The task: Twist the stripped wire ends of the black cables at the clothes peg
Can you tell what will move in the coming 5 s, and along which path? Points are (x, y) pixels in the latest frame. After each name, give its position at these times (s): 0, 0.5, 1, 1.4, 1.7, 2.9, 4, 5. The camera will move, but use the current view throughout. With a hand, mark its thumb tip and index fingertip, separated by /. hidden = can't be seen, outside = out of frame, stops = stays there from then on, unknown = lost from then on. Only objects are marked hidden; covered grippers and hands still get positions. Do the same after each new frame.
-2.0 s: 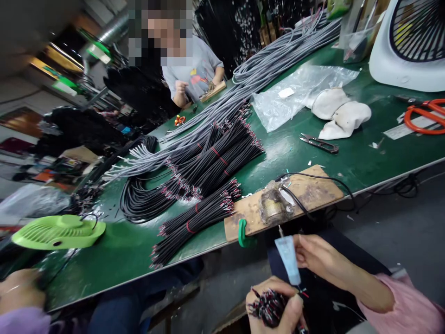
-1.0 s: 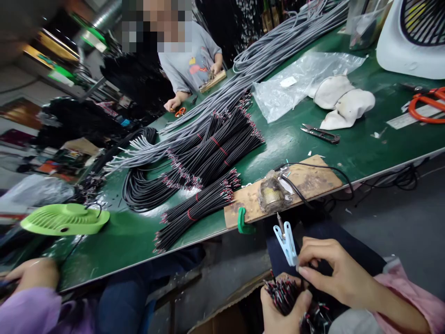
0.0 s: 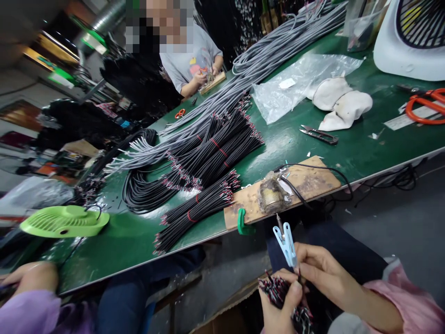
bundle of black cables: (277, 292) (267, 298) (270, 294) (282, 285) (277, 295) (265, 290) (282, 285) (273, 292)
left hand: (295, 283)/(294, 286) (294, 283)/(290, 282) (298, 280)/(295, 280) (306, 280)/(292, 280) (296, 283)/(287, 289) (293, 273)/(291, 275) (301, 273)/(292, 281) (297, 284)/(293, 283)
right hand: (298, 269)/(301, 280) (283, 225)/(278, 244) (293, 225)/(286, 244) (290, 276)/(292, 284) (294, 271)/(300, 286) (285, 225)/(278, 246) (291, 263)/(298, 276) (299, 277)/(292, 273)

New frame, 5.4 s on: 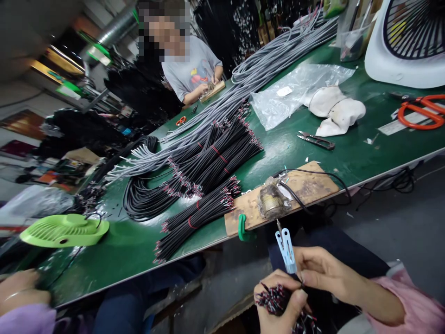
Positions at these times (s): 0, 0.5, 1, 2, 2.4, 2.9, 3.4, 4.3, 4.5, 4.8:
bundle of black cables: (275, 300) (265, 292) (268, 295) (275, 300) (267, 301) (270, 298) (285, 292) (277, 300) stops
left hand: (301, 294)/(294, 290) (294, 280)/(291, 281) unknown
right hand: (298, 269)/(299, 277) (282, 232)/(279, 252) (297, 255)/(299, 259) (298, 270)/(301, 279) (285, 234)/(276, 251) (295, 231)/(286, 248) (289, 277)/(296, 285) (297, 276)/(300, 284) (300, 279)/(295, 279) (301, 276)/(297, 282)

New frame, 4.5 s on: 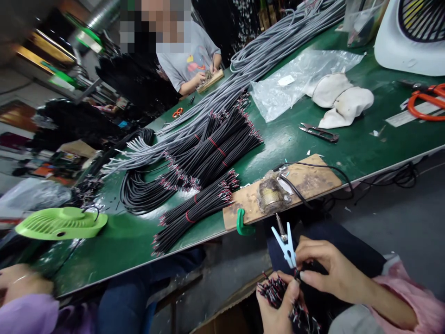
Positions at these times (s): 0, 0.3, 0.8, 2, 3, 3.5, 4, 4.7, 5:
bundle of black cables: (275, 292) (276, 292) (278, 293) (268, 285) (267, 304) (266, 285) (280, 286) stops
left hand: (292, 279)/(289, 286) (293, 278)/(287, 285) (294, 278)/(286, 282) (293, 275)/(289, 276) (298, 288)/(295, 289) (290, 269)/(291, 276) (299, 277)/(289, 275) (294, 279)/(279, 279) (297, 278)/(281, 278)
right hand: (298, 274)/(294, 274) (300, 270)/(296, 276) (294, 272)/(299, 280) (292, 218)/(281, 242) (287, 227)/(270, 247) (287, 219)/(277, 248) (289, 268)/(291, 271) (293, 267)/(292, 277) (296, 264)/(298, 275)

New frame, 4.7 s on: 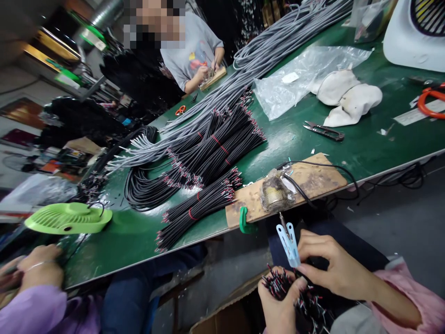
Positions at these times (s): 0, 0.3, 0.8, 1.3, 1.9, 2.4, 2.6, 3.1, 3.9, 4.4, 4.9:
bundle of black cables: (280, 284) (281, 284) (278, 284) (263, 293) (271, 290) (282, 290) (276, 291) (278, 294) (276, 288) (272, 288) (268, 288)
left hand: (297, 279)/(281, 277) (300, 277)/(283, 276) (296, 276)/(290, 281) (295, 282)/(291, 283) (298, 280)/(298, 285) (301, 277)/(291, 280) (296, 275)/(291, 288) (295, 277)/(294, 286) (302, 287)/(293, 290) unknown
right hand: (296, 266)/(296, 276) (299, 264)/(301, 274) (296, 270)/(302, 277) (283, 228)/(284, 246) (298, 232)/(295, 245) (294, 264)/(298, 276) (295, 265)/(296, 274) (295, 260)/(296, 271) (300, 271)/(302, 289) (286, 227)/(279, 247) (300, 222)/(290, 241)

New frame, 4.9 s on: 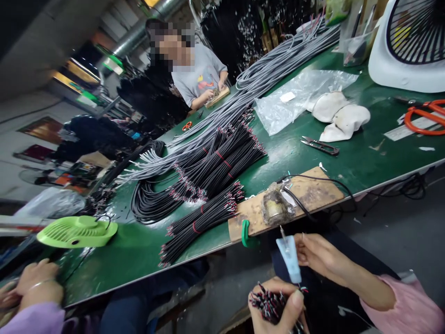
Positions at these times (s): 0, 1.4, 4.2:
bundle of black cables: (270, 304) (282, 312) (278, 309)
left hand: (297, 292)/(297, 303) (305, 301)/(302, 302) (302, 297)/(299, 311)
right hand: (300, 235)/(292, 255) (302, 279)/(299, 289) (307, 279)/(304, 291)

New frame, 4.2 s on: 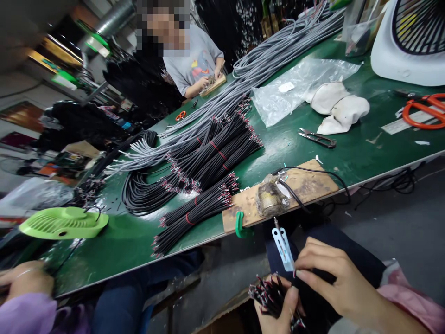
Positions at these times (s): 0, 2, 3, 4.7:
right hand: (299, 268)/(296, 279) (293, 276)/(287, 271) (295, 268)/(284, 263) (298, 275)/(302, 284)

